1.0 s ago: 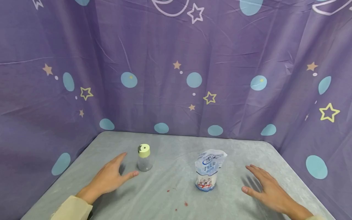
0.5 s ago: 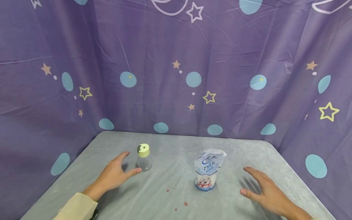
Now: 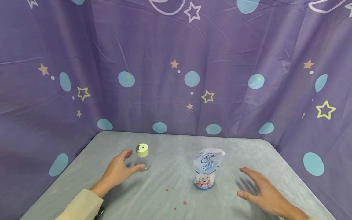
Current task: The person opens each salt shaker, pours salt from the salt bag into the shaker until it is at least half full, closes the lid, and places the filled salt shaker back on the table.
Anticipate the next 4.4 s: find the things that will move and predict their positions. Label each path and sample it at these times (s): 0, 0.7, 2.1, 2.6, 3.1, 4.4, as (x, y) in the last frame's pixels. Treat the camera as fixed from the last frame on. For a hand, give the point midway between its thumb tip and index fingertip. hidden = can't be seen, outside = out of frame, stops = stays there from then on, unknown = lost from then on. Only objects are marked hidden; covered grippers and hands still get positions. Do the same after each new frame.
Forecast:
clear glass salt shaker: (143, 161) (143, 161) (143, 161) (144, 163) (147, 166) (153, 173)
pale green shaker lid: (142, 150) (142, 150) (143, 150) (144, 151) (146, 154) (152, 161)
left hand: (134, 157) (138, 157) (141, 161) (142, 161) (145, 163) (151, 172)
right hand: (235, 180) (233, 182) (230, 186) (230, 187) (229, 189) (229, 191)

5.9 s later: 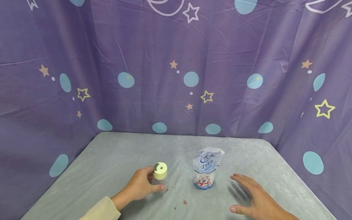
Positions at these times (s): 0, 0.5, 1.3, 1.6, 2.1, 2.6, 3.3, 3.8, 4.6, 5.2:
clear glass salt shaker: (160, 182) (163, 186) (168, 191) (170, 194) (173, 196) (176, 199) (180, 200) (182, 202) (184, 203) (185, 204)
pale green shaker lid: (160, 170) (163, 174) (169, 179) (171, 181) (174, 183) (176, 186) (180, 187) (182, 188) (185, 190) (186, 190)
left hand: (159, 181) (163, 184) (167, 191) (169, 194) (171, 196) (173, 199) (179, 199) (180, 200) (183, 202) (184, 202)
right hand: (226, 192) (225, 193) (223, 195) (222, 196) (220, 196) (218, 197) (214, 196) (212, 197) (209, 197) (205, 196)

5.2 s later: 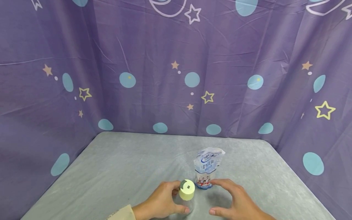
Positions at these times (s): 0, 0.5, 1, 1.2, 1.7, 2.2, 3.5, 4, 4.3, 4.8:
pale green shaker lid: (187, 189) (188, 190) (190, 190) (191, 190) (192, 191) (193, 191) (194, 191) (198, 191) stops
left hand: (185, 201) (186, 201) (188, 202) (189, 202) (190, 203) (191, 203) (192, 205) (192, 207) stops
right hand: (206, 196) (203, 194) (199, 195) (197, 195) (193, 194) (190, 193) (187, 192) (190, 192) stops

